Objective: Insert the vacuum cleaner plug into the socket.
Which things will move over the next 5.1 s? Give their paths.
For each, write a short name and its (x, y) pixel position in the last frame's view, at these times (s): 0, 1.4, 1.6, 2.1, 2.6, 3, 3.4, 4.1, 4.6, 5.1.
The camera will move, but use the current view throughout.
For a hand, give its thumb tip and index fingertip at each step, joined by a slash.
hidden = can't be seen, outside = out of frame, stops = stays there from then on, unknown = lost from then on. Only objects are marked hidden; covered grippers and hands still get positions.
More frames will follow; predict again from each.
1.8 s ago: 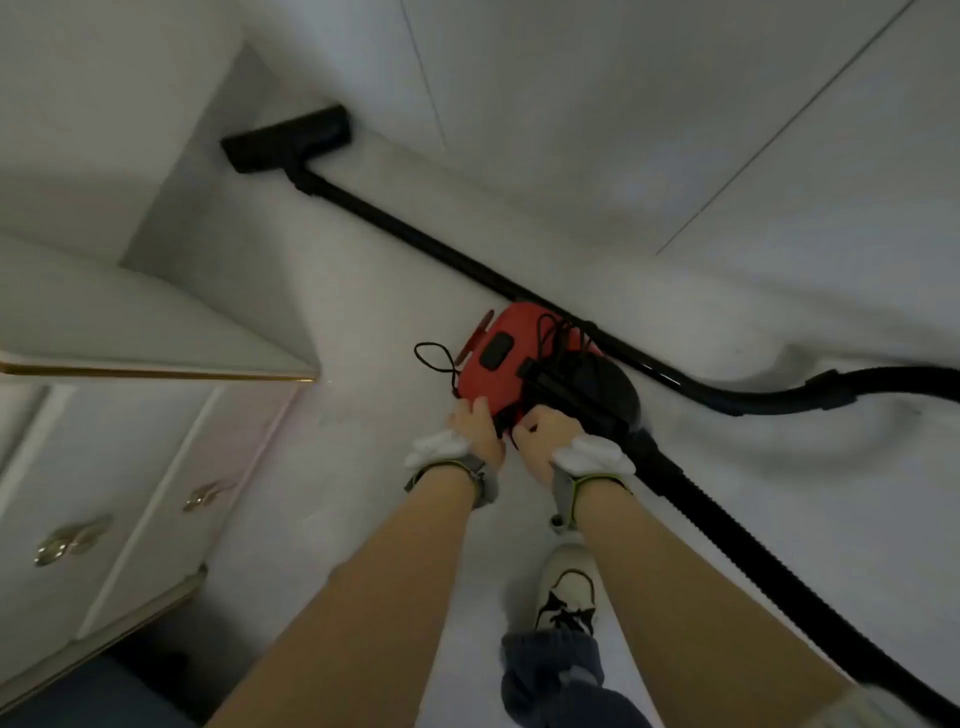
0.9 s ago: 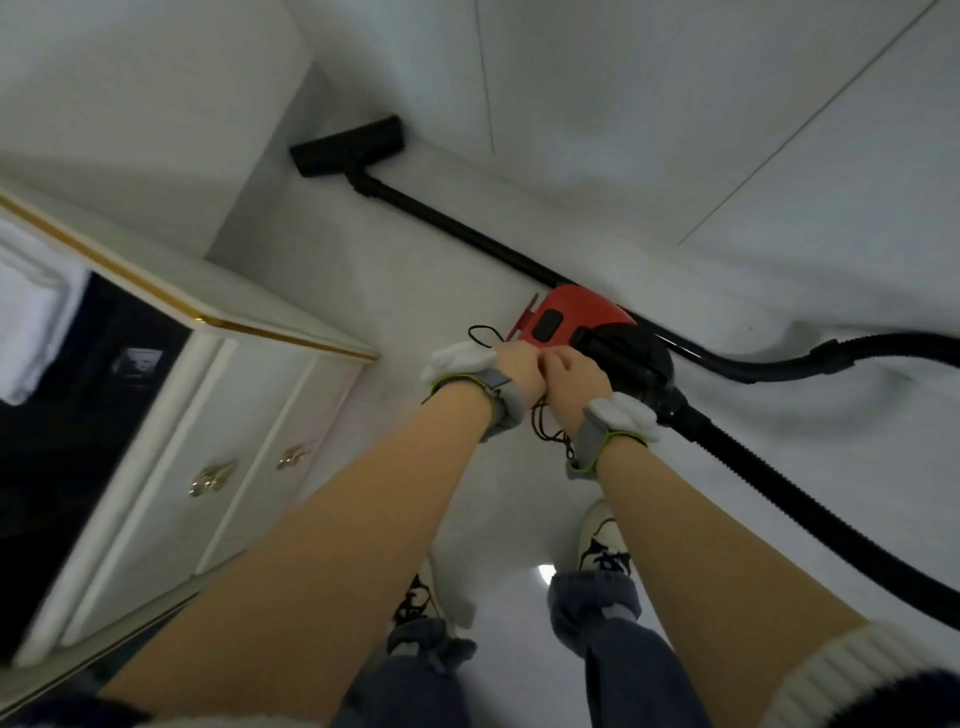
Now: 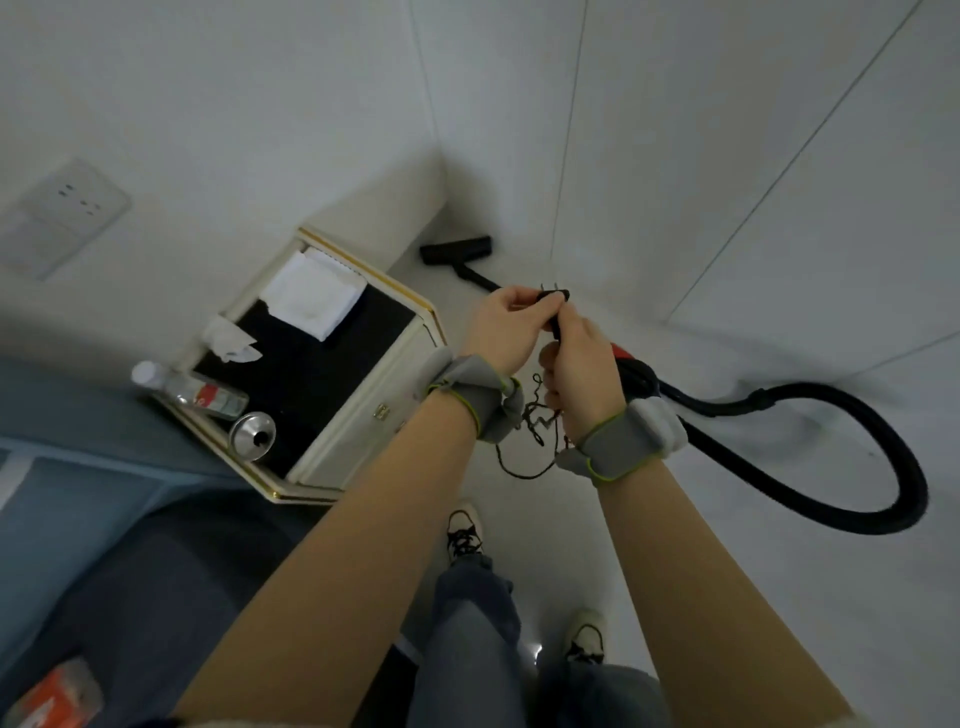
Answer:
black power plug with cord: (554, 299) (140, 275) (78, 219) (63, 190) (69, 192) (72, 187) (63, 204) hidden hidden hidden
red and black vacuum cleaner body: (630, 372) (630, 372) (630, 372) (630, 372) (630, 372) (630, 372) (630, 372) (630, 372) (605, 374) (579, 384)
left hand: (556, 293)/(549, 303) (153, 272)/(160, 303) (88, 217)/(88, 231) (76, 197)/(84, 204) (81, 198)/(95, 203) (80, 191)/(87, 202) (78, 211)/(94, 227) (519, 220)/(520, 229) (612, 375)/(608, 354) (605, 395)/(593, 385)
right hand: (563, 304)/(534, 324) (170, 285)/(154, 314) (102, 229)/(92, 249) (70, 193)/(76, 208) (78, 196)/(82, 209) (80, 193)/(77, 205) (84, 207)/(85, 221) (540, 204)/(534, 219) (634, 324)/(631, 333) (628, 351)/(622, 355)

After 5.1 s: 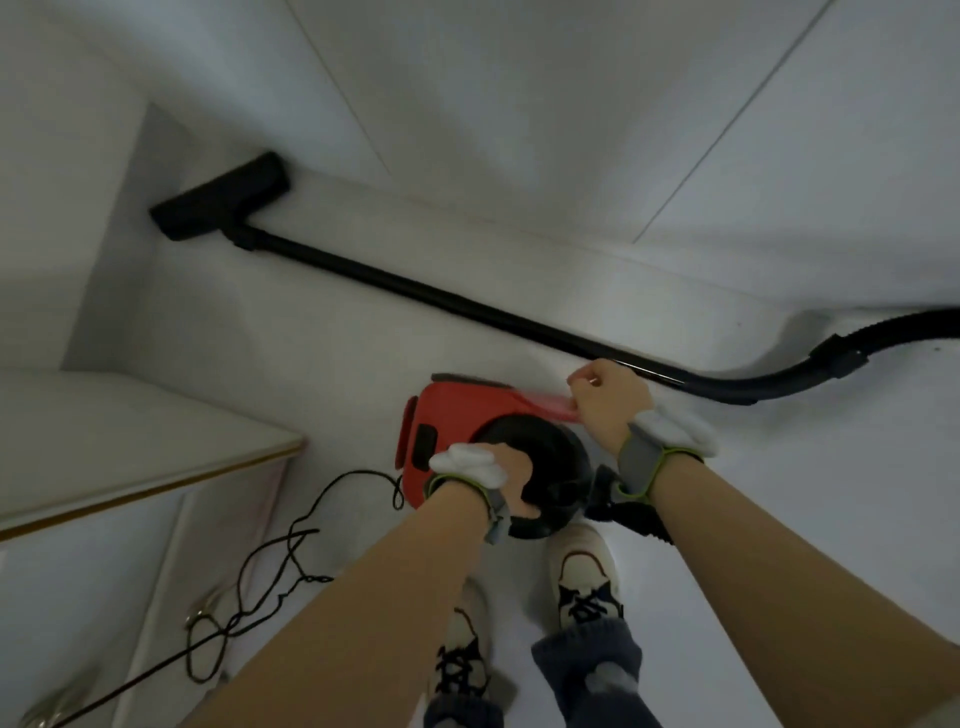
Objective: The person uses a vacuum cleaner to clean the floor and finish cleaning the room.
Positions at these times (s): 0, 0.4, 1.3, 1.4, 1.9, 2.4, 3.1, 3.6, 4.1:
red and black vacuum cleaner body: (495, 453) (452, 506) stops
black vacuum wand with floor head and hose: (473, 309) (473, 309) (440, 314) (446, 315) (369, 312) (210, 317) (248, 358) (236, 364) (267, 348)
left hand: (550, 494)/(517, 491) (475, 318)/(493, 343) (450, 326)/(476, 345) (457, 328)/(481, 347) (477, 354)/(415, 358) (331, 400)/(257, 365) (340, 462)/(317, 436) (322, 436)/(287, 428) (331, 408)/(309, 425)
right hand: (578, 375)/(567, 380) (528, 369)/(534, 362) (562, 377)/(581, 364) (566, 378)/(579, 368) (485, 408)/(506, 394) (275, 529)/(244, 428) (310, 600)/(332, 467) (315, 535)/(295, 440) (321, 525)/(327, 432)

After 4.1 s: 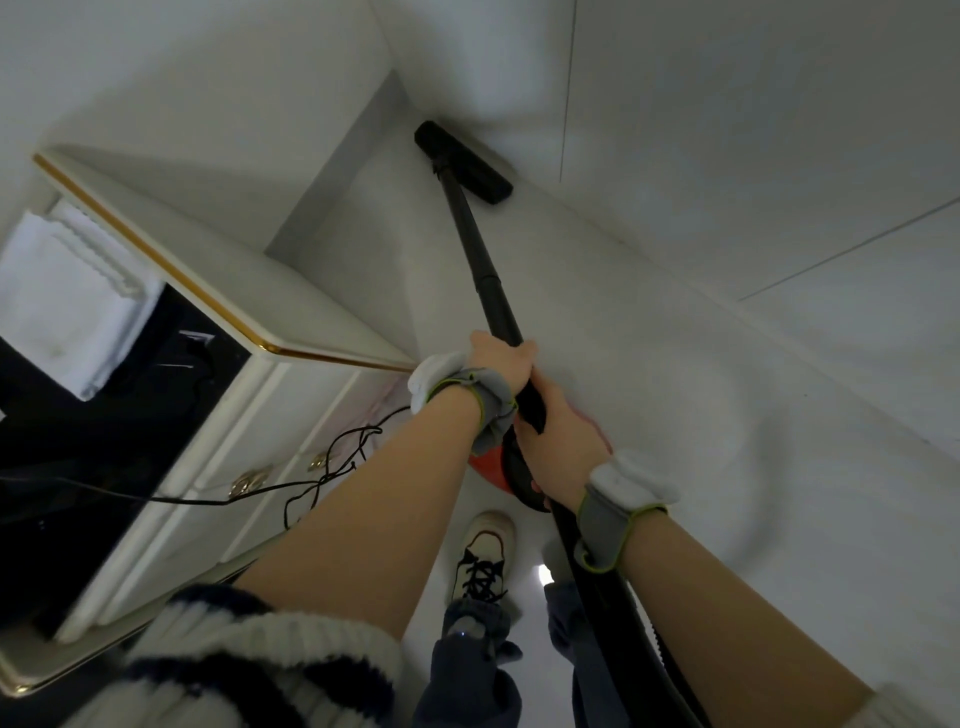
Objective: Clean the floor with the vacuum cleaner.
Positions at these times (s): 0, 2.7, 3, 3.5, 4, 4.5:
red and black vacuum cleaner body: (510, 462) (533, 630) (541, 633) stops
black vacuum wand with floor head and hose: (490, 293) (565, 571) (555, 570) (549, 568) (541, 564) (525, 609)
left hand: (527, 345)/(498, 351) (549, 709)/(538, 691) (556, 686)/(519, 608) (535, 657)/(496, 586) (526, 644)/(512, 609) (577, 596)/(550, 574)
right hand: (520, 410)/(530, 358) (593, 644)/(596, 578) (587, 647)/(593, 584) (580, 646)/(585, 586) (585, 648)/(589, 581) outside/(585, 716)

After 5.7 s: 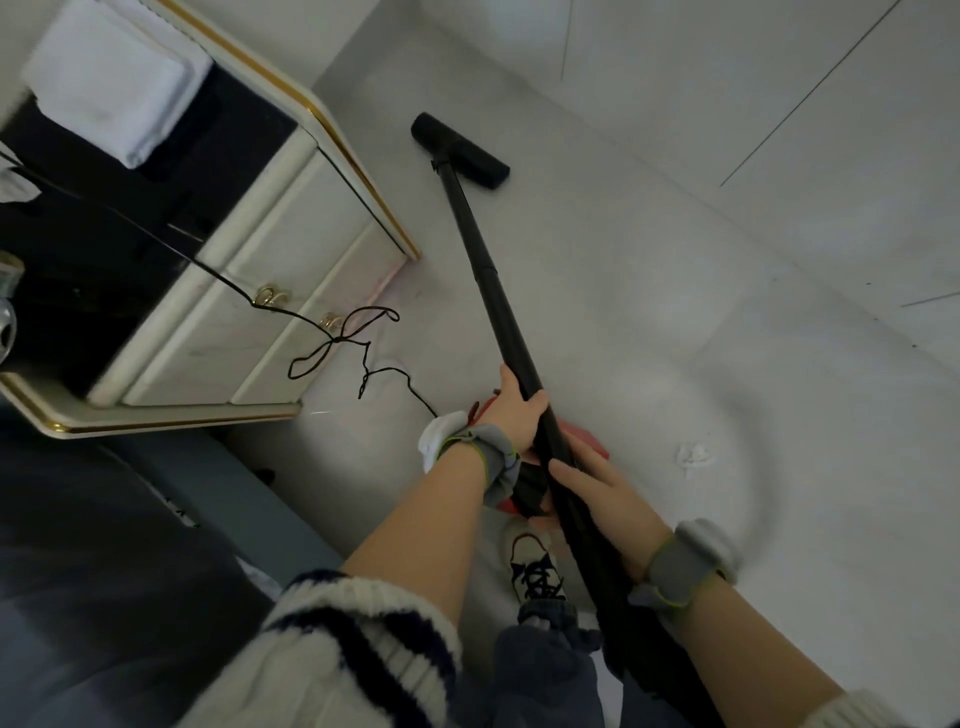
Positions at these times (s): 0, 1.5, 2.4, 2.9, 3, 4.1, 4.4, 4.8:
black vacuum wand with floor head and hose: (489, 282) (508, 167) (449, 180) (490, 159) (472, 177) (588, 160) (589, 215) (555, 284)
left hand: (547, 393)/(507, 362) (576, 294)/(531, 255) (542, 311)/(497, 274) (573, 297)/(529, 255) (554, 311)/(511, 267) (649, 273)/(594, 238) (647, 331)/(593, 290) (622, 403)/(566, 359)
right hand: (539, 461)/(539, 425) (552, 325)/(547, 309) (520, 337)/(513, 319) (547, 325)/(538, 305) (527, 344)/(518, 327) (645, 320)/(636, 293) (652, 383)/(638, 356) (633, 467)/(618, 431)

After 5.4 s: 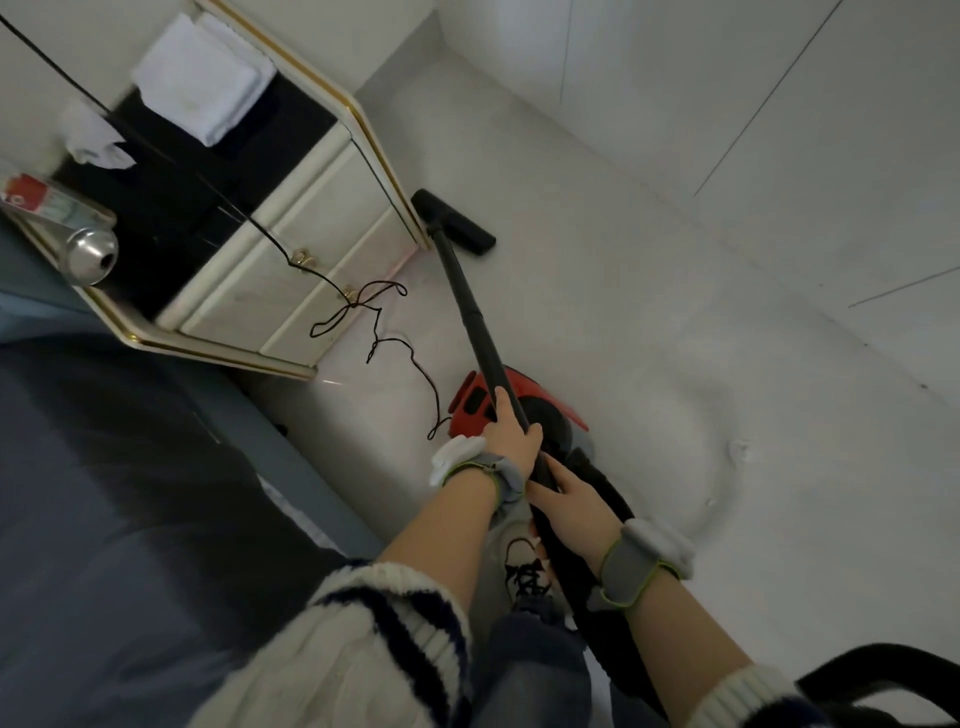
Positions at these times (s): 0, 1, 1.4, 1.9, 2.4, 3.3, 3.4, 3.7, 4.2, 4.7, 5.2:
black vacuum wand with floor head and hose: (475, 326) (635, 341) (634, 342) (641, 340) (617, 320) (648, 302) (650, 301) (649, 311) (725, 326) (748, 340) (610, 331)
left hand: (534, 423)/(495, 382) (666, 442)/(625, 395) (672, 463)/(625, 415) (697, 462)/(644, 412) (664, 434)/(617, 387) (690, 399)/(644, 355) (695, 398)/(647, 355) (704, 423)/(646, 375) (778, 452)/(716, 397) (792, 468)/(732, 411) (669, 449)/(616, 400)
right hand: (515, 474)/(515, 444) (660, 501)/(652, 489) (657, 513)/(649, 491) (679, 507)/(680, 480) (639, 473)/(640, 453) (704, 522)/(688, 449) (705, 511)/(694, 453) (691, 483)/(687, 443) (764, 511)/(766, 455) (782, 533)/(774, 477) (648, 517)/(654, 454)

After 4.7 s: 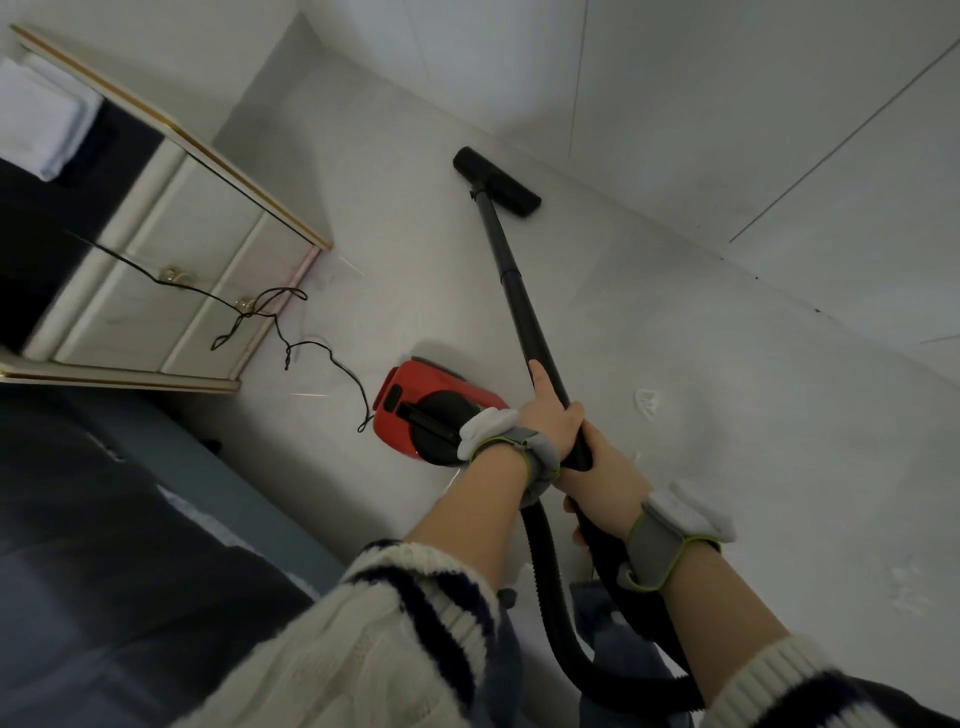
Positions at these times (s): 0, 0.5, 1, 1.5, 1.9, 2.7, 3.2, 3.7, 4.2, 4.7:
black vacuum wand with floor head and hose: (514, 285) (392, 298) (277, 315) (341, 375) (465, 419) (576, 388) (404, 384) (349, 459) (389, 497) (475, 419)
left hand: (573, 401)/(528, 356) (460, 400)/(421, 363) (352, 408)/(322, 377) (423, 472)/(380, 435) (557, 521)/(502, 476) (627, 519)/(583, 453) (475, 497)/(434, 448) (447, 555)/(399, 511) (500, 595)/(443, 548) (563, 529)/(508, 480)
right hand: (551, 462)/(558, 411) (436, 466)/(454, 407) (326, 475)/(357, 416) (408, 541)/(425, 476) (553, 598)/(545, 538) (599, 597)/(605, 539) (449, 574)/(470, 498) (434, 642)/(447, 554) (500, 680)/(493, 593) (557, 616)/(549, 560)

